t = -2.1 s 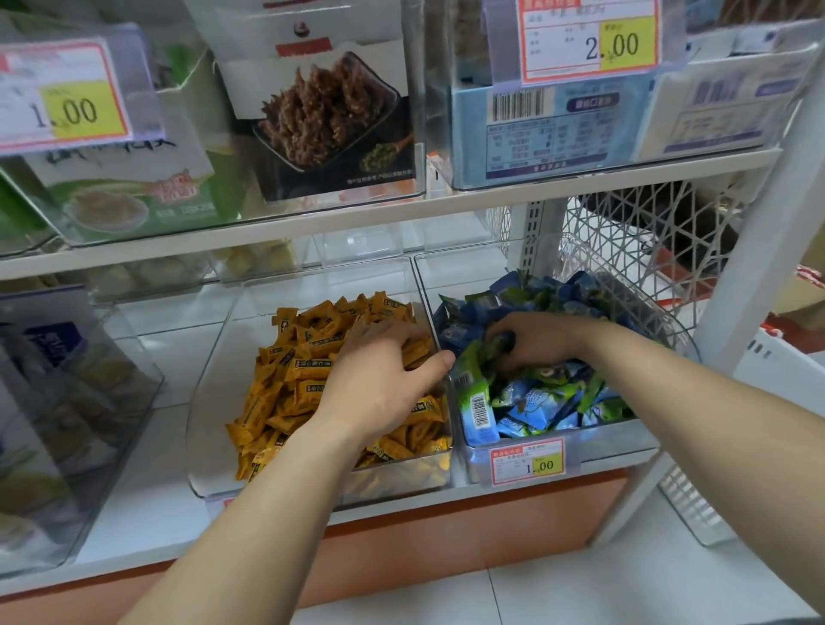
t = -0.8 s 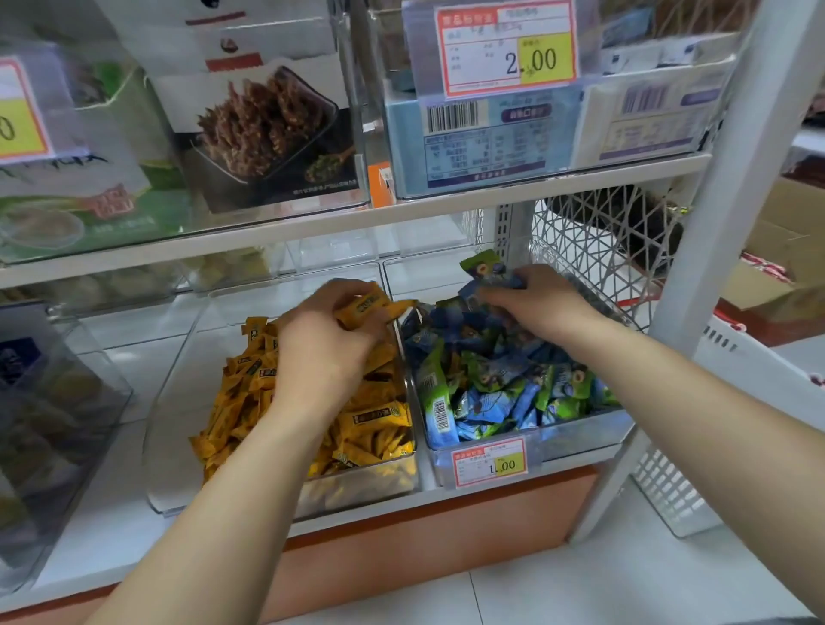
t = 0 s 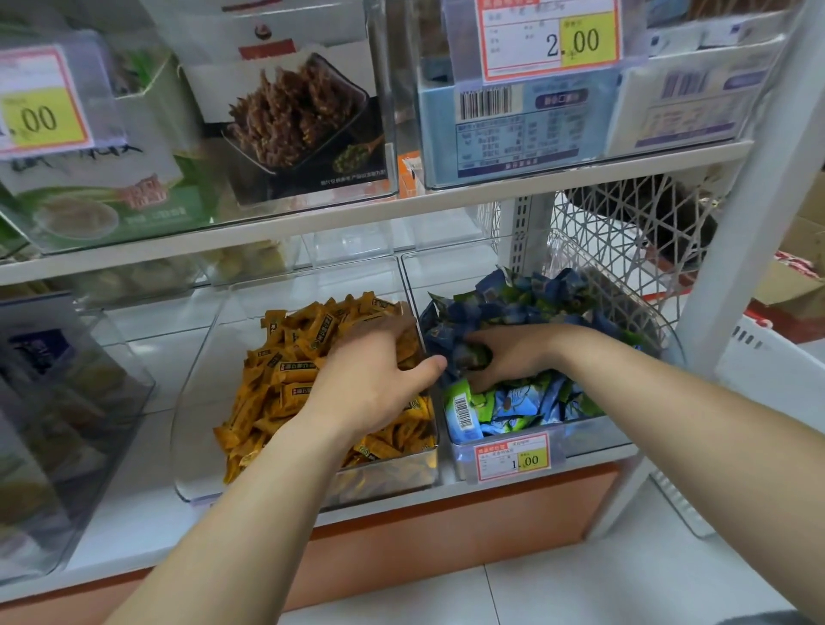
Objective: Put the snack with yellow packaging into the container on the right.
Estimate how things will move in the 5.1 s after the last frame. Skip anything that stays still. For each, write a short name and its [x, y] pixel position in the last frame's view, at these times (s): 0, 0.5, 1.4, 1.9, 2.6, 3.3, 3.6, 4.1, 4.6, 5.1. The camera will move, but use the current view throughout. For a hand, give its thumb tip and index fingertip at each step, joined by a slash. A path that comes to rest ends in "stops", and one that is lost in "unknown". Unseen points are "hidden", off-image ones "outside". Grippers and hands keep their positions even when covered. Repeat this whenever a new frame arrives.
yellow snack packet: hidden hidden hidden [500, 320] [400, 320] hidden hidden hidden hidden hidden
yellow snack packet: hidden hidden hidden hidden hidden hidden hidden hidden [538, 309] [549, 322]
left hand: [446, 352]/[423, 320] [446, 352]/[424, 321] [465, 336]/[439, 287] [496, 344]/[466, 312] [425, 320]/[405, 288] [506, 342]/[508, 340] [519, 362]/[517, 370] [533, 380]/[525, 383] [524, 295]/[531, 294] [504, 377]/[506, 368]
right hand: [463, 389]/[462, 340] [472, 396]/[482, 383] [471, 315]/[476, 317] [492, 293]/[483, 295] [482, 377]/[469, 325] [521, 308]/[515, 305] [545, 397]/[550, 371] [548, 398]/[538, 364] [554, 315]/[541, 283] [557, 326]/[550, 311]

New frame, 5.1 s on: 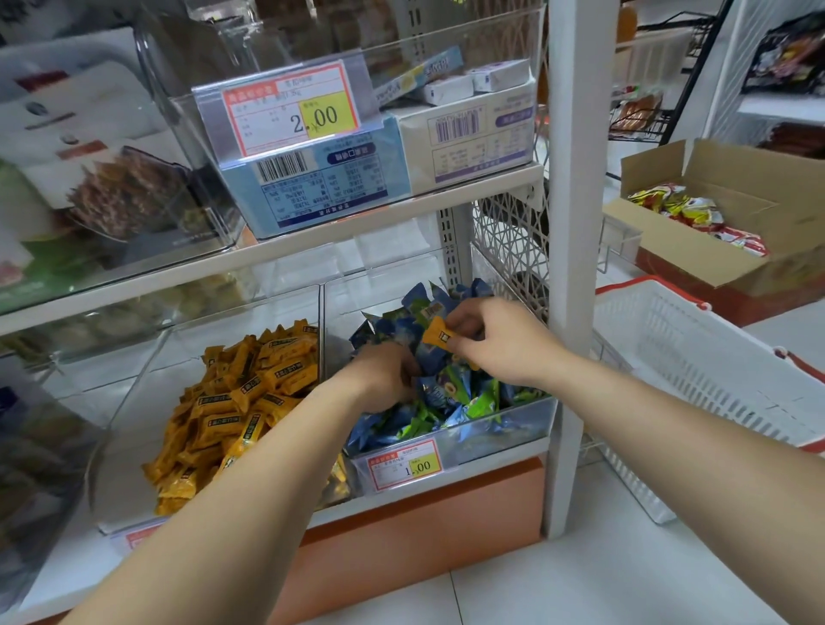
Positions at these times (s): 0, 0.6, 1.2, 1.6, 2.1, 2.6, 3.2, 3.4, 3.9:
yellow snack packet: [440, 335] [443, 324] [413, 319] [379, 350] [247, 345] hidden hidden hidden hidden
yellow snack packet: hidden [419, 347] [386, 323] [368, 357] hidden hidden hidden hidden hidden
left hand: [414, 389]/[419, 379] [423, 361]/[412, 346] [376, 312]/[375, 307] [356, 310]/[367, 316] [259, 345]/[246, 325] [349, 368]/[336, 334] [346, 369]/[342, 340] [344, 367]/[342, 343] [337, 368]/[340, 343]
right hand: [445, 338]/[442, 324] [446, 327]/[446, 314] [413, 310]/[415, 301] [375, 323]/[379, 326] [427, 301]/[420, 296] [387, 369]/[414, 334] [355, 377]/[355, 354] [357, 351]/[355, 335] [390, 359]/[412, 347]

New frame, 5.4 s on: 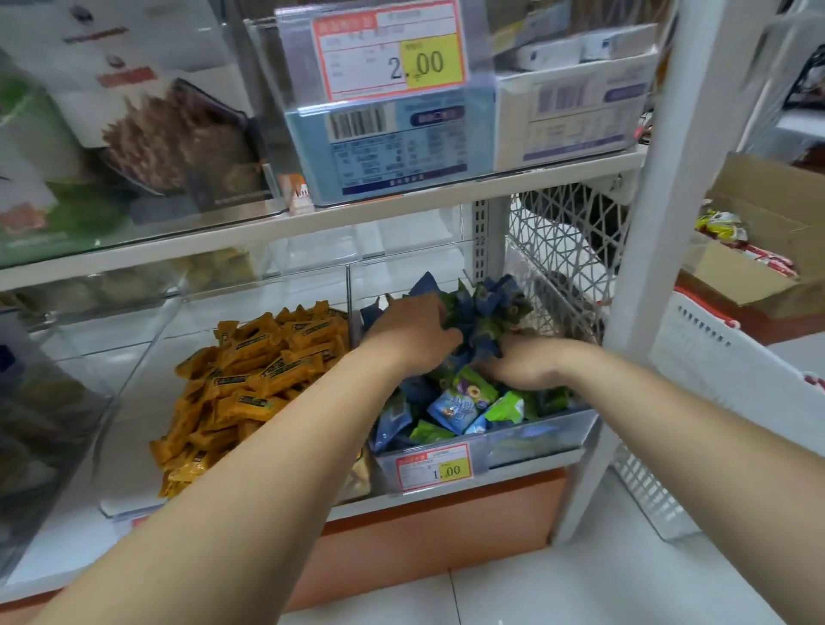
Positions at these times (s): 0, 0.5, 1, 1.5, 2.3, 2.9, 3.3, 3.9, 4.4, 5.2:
small bunch of yellow snack packets: hidden hidden hidden [472, 324] [462, 323] [449, 327] [323, 302] hidden hidden hidden
left hand: [455, 328]/[438, 328] [492, 341]/[470, 333] [446, 284]/[460, 303] [456, 308]/[456, 297] [464, 328]/[460, 303] [464, 307]/[461, 301] [340, 298]/[337, 283] [322, 344]/[307, 312] [308, 311]/[297, 298] [463, 296]/[445, 294]
right hand: [465, 359]/[472, 367] [481, 345]/[475, 352] [487, 292]/[483, 302] [479, 312]/[466, 296] [480, 322]/[464, 300] [458, 324]/[450, 306] [455, 331]/[459, 313] [430, 363]/[430, 327] [411, 395]/[413, 342] [474, 321]/[480, 324]

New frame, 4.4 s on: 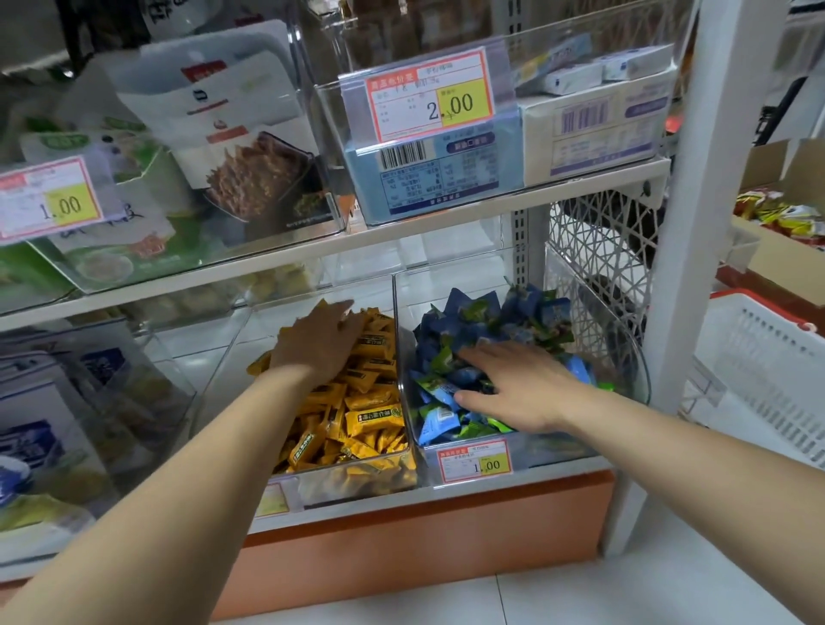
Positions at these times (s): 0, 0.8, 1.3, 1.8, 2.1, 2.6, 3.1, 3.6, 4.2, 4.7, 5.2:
yellow snack packet: hidden hidden hidden hidden hidden hidden [461, 315] [470, 303] [483, 285] [383, 332] hidden
yellow snack packet: hidden hidden hidden hidden hidden hidden [541, 296] [530, 289] [515, 280] [417, 356] hidden
left hand: [359, 317]/[349, 305] [502, 301]/[485, 299] [529, 296]/[497, 315] [519, 278]/[503, 280] [495, 338]/[484, 300] [504, 332]/[510, 324] [465, 310]/[459, 302] [471, 320]/[454, 317] [473, 263]/[473, 267] [407, 334]/[384, 314] [329, 340]/[303, 311]
right hand: [453, 392]/[455, 345] [513, 324]/[520, 327] [536, 315]/[520, 319] [536, 283]/[523, 288] [515, 306]/[501, 317] [519, 364]/[515, 316] [528, 294]/[531, 277] [507, 340]/[492, 335] [509, 290]/[520, 276] [402, 379]/[420, 336] [393, 374]/[407, 349]

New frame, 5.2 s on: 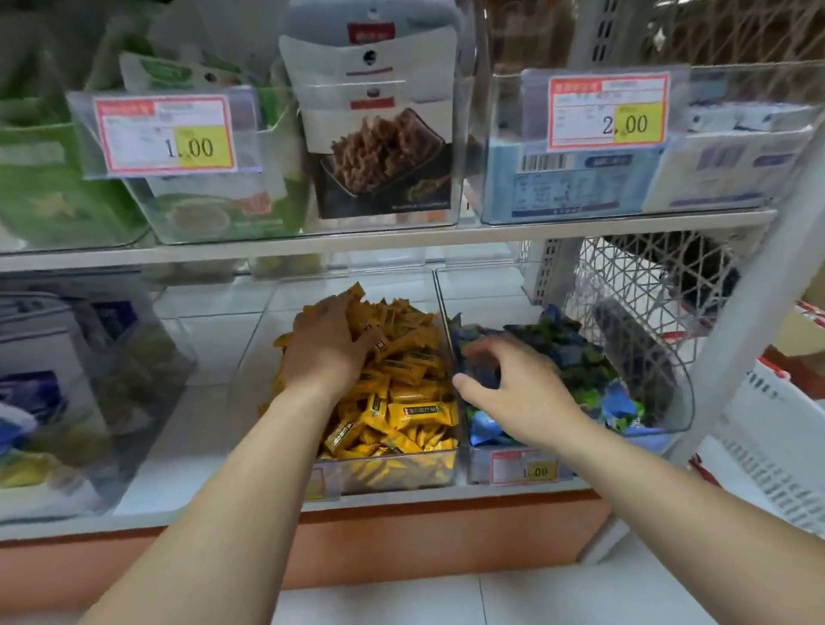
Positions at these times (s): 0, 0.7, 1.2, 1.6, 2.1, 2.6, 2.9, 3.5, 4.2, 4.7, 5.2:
yellow snack packet: hidden hidden hidden hidden hidden [534, 363] [534, 363] hidden hidden [552, 297] hidden
left hand: [374, 327]/[347, 293] [469, 353]/[448, 313] [468, 354]/[450, 314] [469, 357]/[450, 315] [470, 355]/[449, 314] [525, 367]/[514, 331] [579, 416]/[563, 381] [583, 417]/[559, 373] [579, 408]/[538, 399] [566, 357]/[526, 306] [381, 330]/[378, 305]
right hand: [451, 372]/[460, 349] [505, 380]/[499, 351] [462, 379]/[447, 322] [460, 382]/[450, 345] [503, 351]/[504, 336] [550, 322]/[542, 326] [545, 366]/[528, 350] [546, 365]/[527, 350] [589, 380]/[569, 356] [568, 293]/[569, 287] [475, 307]/[468, 303]

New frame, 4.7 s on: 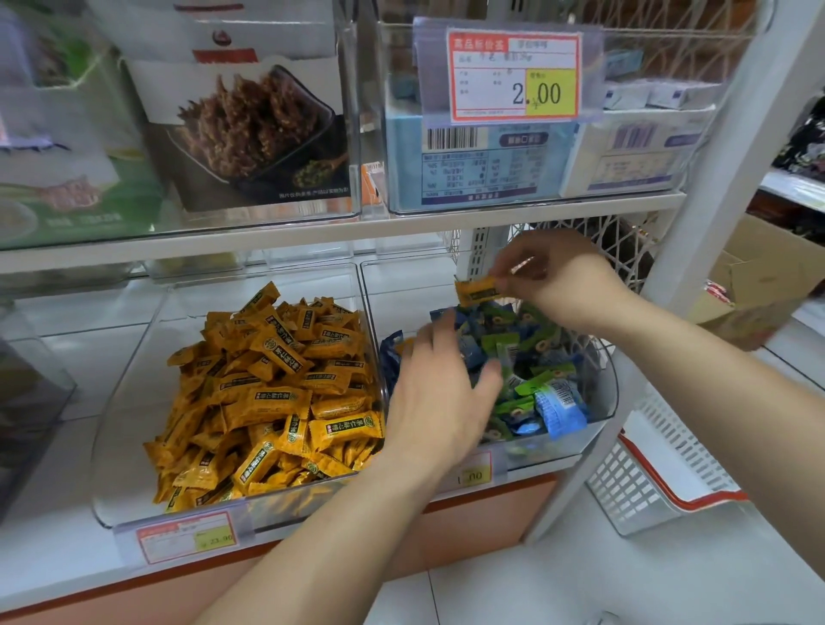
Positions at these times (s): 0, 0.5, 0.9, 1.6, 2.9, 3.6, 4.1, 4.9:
yellow snack packet: [406, 345] [406, 345] [398, 338] [378, 322] hidden hidden hidden hidden
left hand: [495, 354]/[453, 301] [293, 339]/[289, 310] [363, 371]/[364, 343] [386, 325]/[356, 268] [388, 363]/[372, 334] [337, 333]/[316, 315] [490, 406]/[487, 382] [464, 368]/[458, 353]
right hand: [494, 285]/[495, 278] [401, 304]/[395, 299] [399, 338]/[394, 327] [380, 306]/[379, 289] [419, 333]/[416, 323] [465, 315]/[458, 304] [490, 403]/[476, 349] [513, 421]/[517, 439]

